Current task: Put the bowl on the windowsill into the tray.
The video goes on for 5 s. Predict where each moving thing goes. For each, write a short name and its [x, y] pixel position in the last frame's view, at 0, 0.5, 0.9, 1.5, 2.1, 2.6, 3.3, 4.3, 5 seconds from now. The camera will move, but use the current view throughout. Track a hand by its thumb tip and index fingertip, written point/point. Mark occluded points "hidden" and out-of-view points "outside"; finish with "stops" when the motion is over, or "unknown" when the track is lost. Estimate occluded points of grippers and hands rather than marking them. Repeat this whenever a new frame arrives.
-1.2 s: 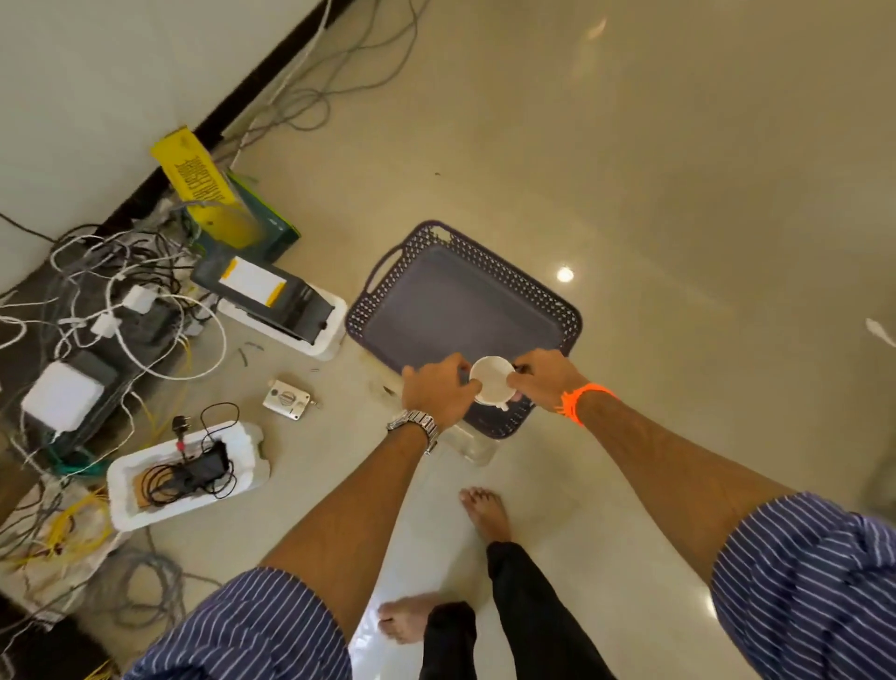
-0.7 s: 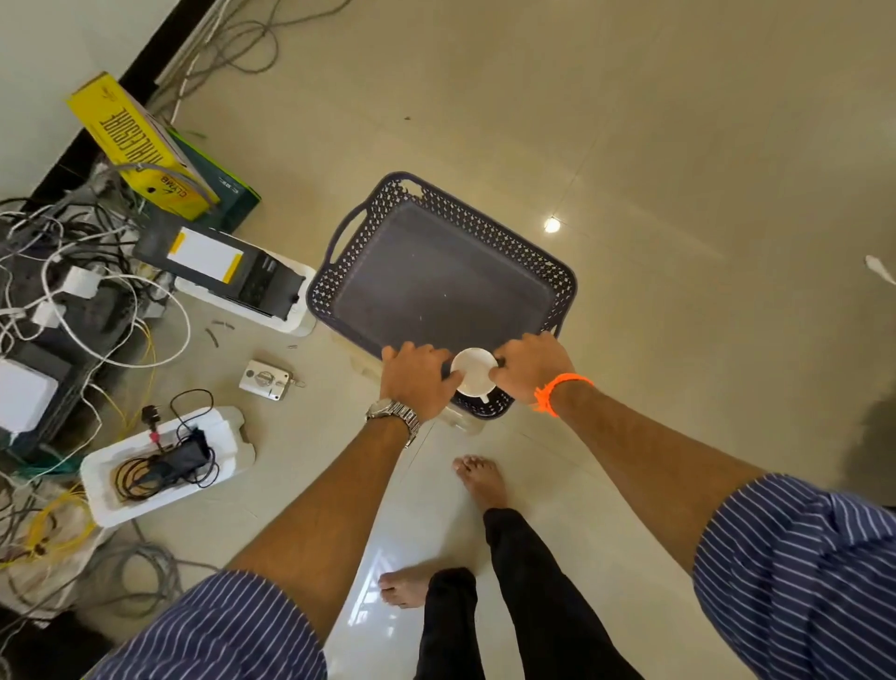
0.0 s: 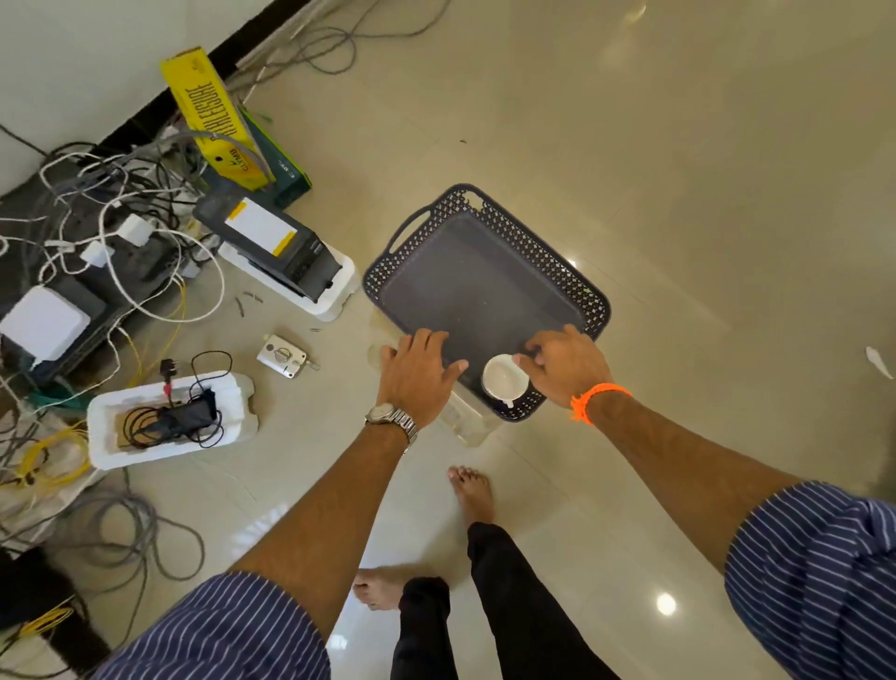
left hand: [461, 358]/[442, 336] [192, 441]/[163, 423] outside outside outside outside outside outside outside
right hand: [517, 356]/[532, 351] [317, 366]/[326, 340] outside outside outside outside outside outside outside

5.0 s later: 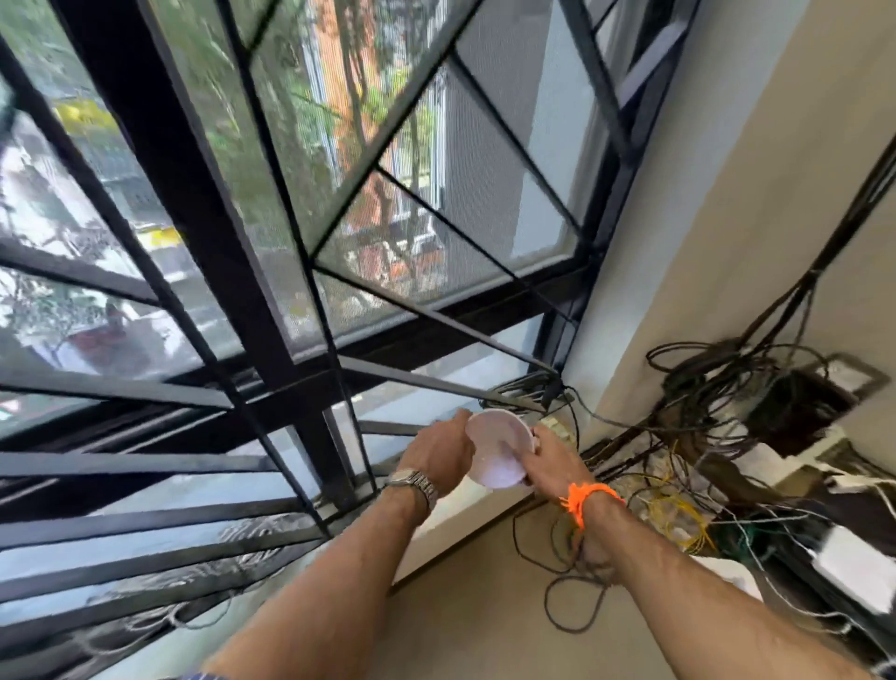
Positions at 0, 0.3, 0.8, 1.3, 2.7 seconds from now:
white bowl: [498, 449] [554, 431] outside hidden hidden
left hand: [466, 435]/[471, 419] [510, 409]/[513, 396] [885, 485]/[877, 462] outside unknown
right hand: [508, 436]/[518, 442] [581, 442]/[587, 421] outside unknown

